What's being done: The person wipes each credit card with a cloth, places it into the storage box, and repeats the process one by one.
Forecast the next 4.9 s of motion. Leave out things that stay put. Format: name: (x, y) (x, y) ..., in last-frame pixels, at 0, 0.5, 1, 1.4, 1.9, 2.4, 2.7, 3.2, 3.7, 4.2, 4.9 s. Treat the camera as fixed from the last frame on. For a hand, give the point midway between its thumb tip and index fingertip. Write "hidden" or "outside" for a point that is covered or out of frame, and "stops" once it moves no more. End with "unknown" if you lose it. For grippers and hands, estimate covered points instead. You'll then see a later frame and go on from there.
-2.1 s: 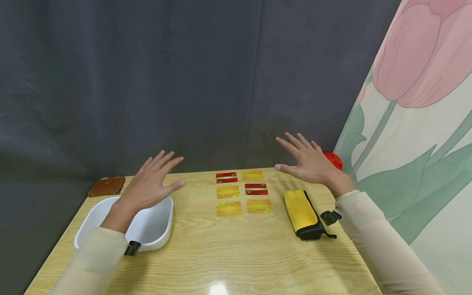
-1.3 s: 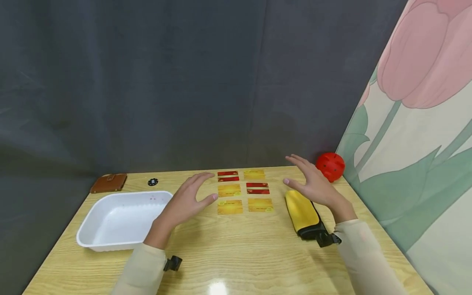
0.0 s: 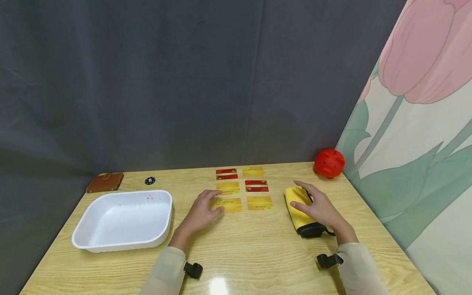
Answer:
yellow cloth with black trim: (303, 212) (303, 212) (302, 211) (301, 213) (302, 214) (304, 210) (301, 207) (288, 199) (262, 196) (253, 202) (258, 200)
yellow credit card: (229, 206) (229, 206) (229, 206) (229, 206) (229, 205) (227, 200) (228, 196) (233, 188) stops
left hand: (228, 200) (227, 203) (228, 205) (227, 206) (227, 204) (224, 201) (225, 196) (229, 187) (233, 186) stops
right hand: (298, 193) (300, 198) (297, 201) (296, 203) (298, 203) (302, 199) (299, 195) (287, 186) (262, 186) (250, 193) (255, 190)

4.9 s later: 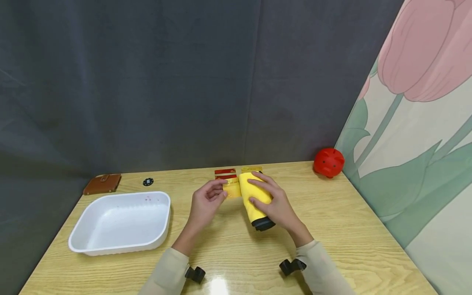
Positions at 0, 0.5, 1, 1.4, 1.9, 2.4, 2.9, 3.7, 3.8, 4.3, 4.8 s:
yellow cloth with black trim: (257, 201) (266, 196) (267, 197) (267, 197) (267, 197) (262, 199) (256, 202) (251, 206) (249, 207) (254, 204) (268, 196)
left hand: (233, 188) (227, 187) (224, 184) (222, 184) (223, 183) (230, 186) (233, 188) (232, 189) (233, 189) (235, 191) (228, 187)
right hand: (254, 191) (265, 184) (266, 183) (264, 184) (264, 184) (261, 186) (253, 190) (247, 195) (246, 196) (251, 192) (267, 184)

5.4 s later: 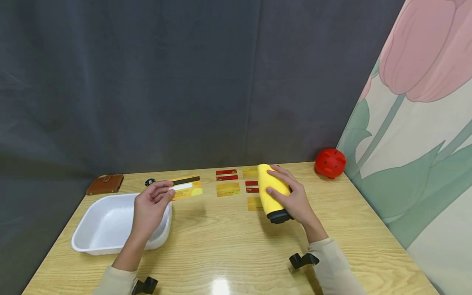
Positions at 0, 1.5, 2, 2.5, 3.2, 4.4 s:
yellow cloth with black trim: (274, 193) (277, 193) (278, 193) (278, 193) (279, 192) (283, 190)
yellow credit card: (186, 188) (145, 213) (147, 212) (144, 209) (148, 217) (148, 217)
left hand: (178, 187) (139, 207) (141, 205) (137, 204) (140, 199) (225, 190)
right hand: (273, 181) (276, 180) (276, 180) (277, 180) (278, 180) (283, 178)

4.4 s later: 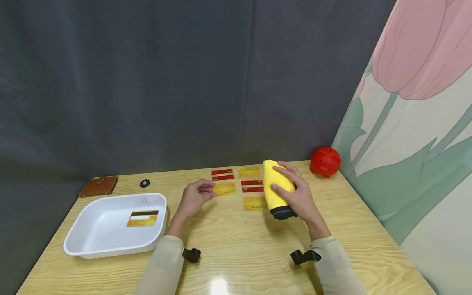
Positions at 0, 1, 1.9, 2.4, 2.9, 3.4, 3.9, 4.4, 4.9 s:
yellow cloth with black trim: (279, 189) (276, 191) (278, 191) (278, 191) (276, 192) (275, 192) (271, 193) (257, 201) (251, 205)
right hand: (278, 177) (275, 179) (277, 179) (278, 178) (276, 179) (274, 179) (270, 181) (256, 189) (248, 194)

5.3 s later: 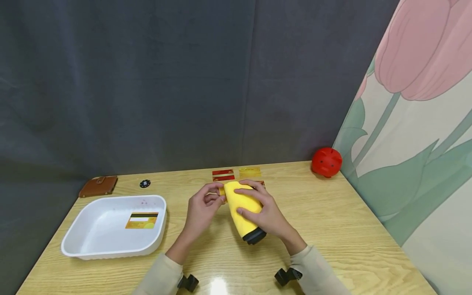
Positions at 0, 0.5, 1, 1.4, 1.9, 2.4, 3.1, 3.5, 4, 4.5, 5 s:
yellow cloth with black trim: (244, 212) (256, 203) (267, 196) (270, 194) (272, 193) (270, 194) (268, 195) (263, 198) (251, 206) (243, 213) (252, 207)
left hand: (230, 192) (232, 194) (227, 191) (226, 192) (223, 191) (218, 188) (219, 187) (224, 190) (228, 191) stops
right hand: (241, 201) (253, 192) (266, 184) (269, 182) (270, 181) (269, 182) (267, 183) (261, 186) (247, 195) (239, 204) (249, 195)

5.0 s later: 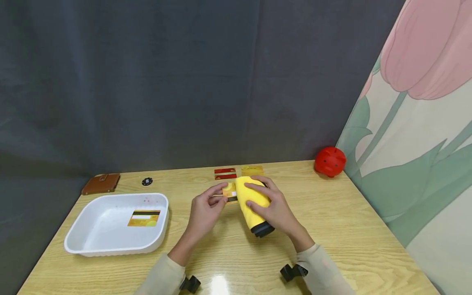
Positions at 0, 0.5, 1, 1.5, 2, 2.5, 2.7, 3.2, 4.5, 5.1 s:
yellow cloth with black trim: (254, 206) (270, 195) (272, 193) stops
yellow credit card: (231, 192) (209, 184) (161, 185) (140, 195) (142, 206) (148, 211) (149, 210) (146, 208) (149, 221) (149, 221)
left hand: (233, 192) (203, 184) (152, 185) (130, 192) (134, 199) (142, 205) (143, 204) (136, 203) (140, 209) (180, 187)
right hand: (251, 194) (268, 183) (270, 180) (273, 180) stops

